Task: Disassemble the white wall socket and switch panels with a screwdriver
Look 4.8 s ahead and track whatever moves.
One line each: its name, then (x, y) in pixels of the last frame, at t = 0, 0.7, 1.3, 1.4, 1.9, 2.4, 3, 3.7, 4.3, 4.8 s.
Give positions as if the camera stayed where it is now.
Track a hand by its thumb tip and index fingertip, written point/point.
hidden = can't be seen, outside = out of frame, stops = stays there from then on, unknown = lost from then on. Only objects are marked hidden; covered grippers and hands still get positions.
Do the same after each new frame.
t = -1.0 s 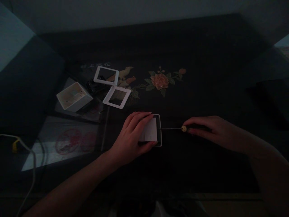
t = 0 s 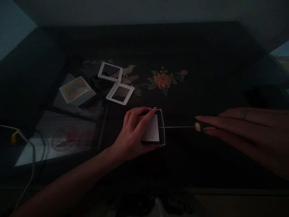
yellow and black screwdriver: (195, 125) (195, 128) (195, 127) (196, 127) (192, 127) (188, 124) (184, 130) (187, 128) (189, 129) (189, 130)
left hand: (160, 141)/(156, 109) (161, 145)/(156, 109) (162, 146)/(158, 109) (161, 145)/(157, 109) (159, 143)/(157, 109) (160, 141)/(154, 111) (158, 136)/(154, 113) (158, 137)/(154, 113) (153, 132)/(155, 113) (155, 142)/(155, 114)

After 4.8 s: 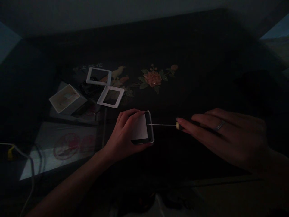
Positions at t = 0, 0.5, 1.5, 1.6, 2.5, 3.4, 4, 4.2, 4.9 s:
yellow and black screwdriver: (178, 125) (178, 124) (175, 115) (175, 115) (170, 108) (168, 112) (187, 148) (195, 141) (190, 104)
white switch box with black interior: (142, 127) (144, 130) (144, 130) (143, 129) (143, 130) (143, 130) (152, 131) (159, 125) (158, 127)
white rocker plate: (142, 127) (137, 132) (82, 111) (82, 111) (90, 111) (118, 131) stops
left hand: (149, 141)/(146, 114) (154, 148)/(148, 115) (151, 146)/(145, 109) (147, 148)/(142, 109) (95, 114)/(95, 108) (122, 137)/(124, 123) (166, 149)/(167, 118) (154, 146)/(177, 130) (166, 142)/(163, 107)
right hand: (190, 126)/(180, 124) (181, 125)/(173, 122) (178, 120)/(174, 115) (178, 120)/(175, 115) (168, 114)/(167, 111) (166, 118)/(162, 114) (187, 153)/(179, 146) (192, 147)/(184, 143) (198, 104)/(190, 99)

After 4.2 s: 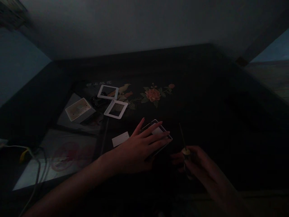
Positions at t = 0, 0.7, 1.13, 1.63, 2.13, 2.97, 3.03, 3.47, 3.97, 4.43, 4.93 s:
yellow and black screwdriver: (186, 152) (181, 119) (191, 128) (188, 133) (186, 134) (175, 130) (175, 130) (187, 116) (181, 117) (180, 112) (187, 100)
white switch box with black interior: (156, 136) (155, 138) (155, 138) (152, 136) (152, 138) (150, 136) (150, 136) (155, 137) (152, 138) stops
white rocker plate: (157, 131) (157, 131) (157, 131) (157, 131) (157, 131) (157, 131) (157, 131) (155, 140) (115, 132) (120, 131) (117, 130)
left hand: (150, 155)/(171, 141) (162, 153)/(159, 120) (160, 154)/(156, 118) (156, 146)/(154, 118) (156, 148)/(156, 120) (162, 153)/(155, 123) (159, 147)/(155, 124) (158, 143)/(161, 126) (121, 130)/(121, 123) (122, 132)/(124, 122) (139, 139)/(146, 136)
right hand: (183, 157)/(178, 154) (188, 119)/(181, 114) (200, 124)/(202, 122) (198, 129)/(197, 129) (200, 140)/(199, 138) (181, 127)/(180, 128) (182, 127)/(181, 129) (192, 112)/(193, 112) (188, 114)/(188, 115) (185, 120)/(187, 112) (197, 105)/(203, 98)

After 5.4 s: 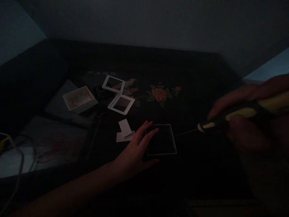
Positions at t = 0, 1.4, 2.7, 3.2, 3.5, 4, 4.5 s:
yellow and black screwdriver: (202, 127) (187, 131) (187, 126) (184, 129) (184, 130) (185, 129) (184, 128)
right hand: (204, 118)/(232, 101) (195, 131)/(196, 106) (190, 123)/(189, 100) (185, 126)/(183, 112) (198, 133)/(181, 116) (190, 137)/(179, 115) (189, 125)/(186, 108)

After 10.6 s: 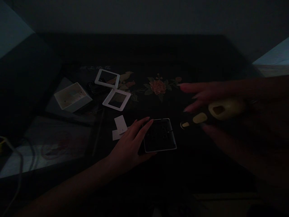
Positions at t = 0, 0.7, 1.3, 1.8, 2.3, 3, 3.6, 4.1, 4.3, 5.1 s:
yellow and black screwdriver: (186, 124) (180, 127) (181, 127) (183, 124) (192, 126) hidden (140, 116) (140, 117) (141, 121) (147, 127)
left hand: (151, 150)/(153, 121) (151, 150)/(153, 120) (152, 150)/(153, 121) (152, 150)/(153, 121) (157, 157)/(154, 120) unknown
right hand: (199, 122)/(188, 102) (195, 125)/(185, 102) (190, 129)/(177, 98) (190, 120)/(176, 85) (206, 116)/(217, 77) unknown

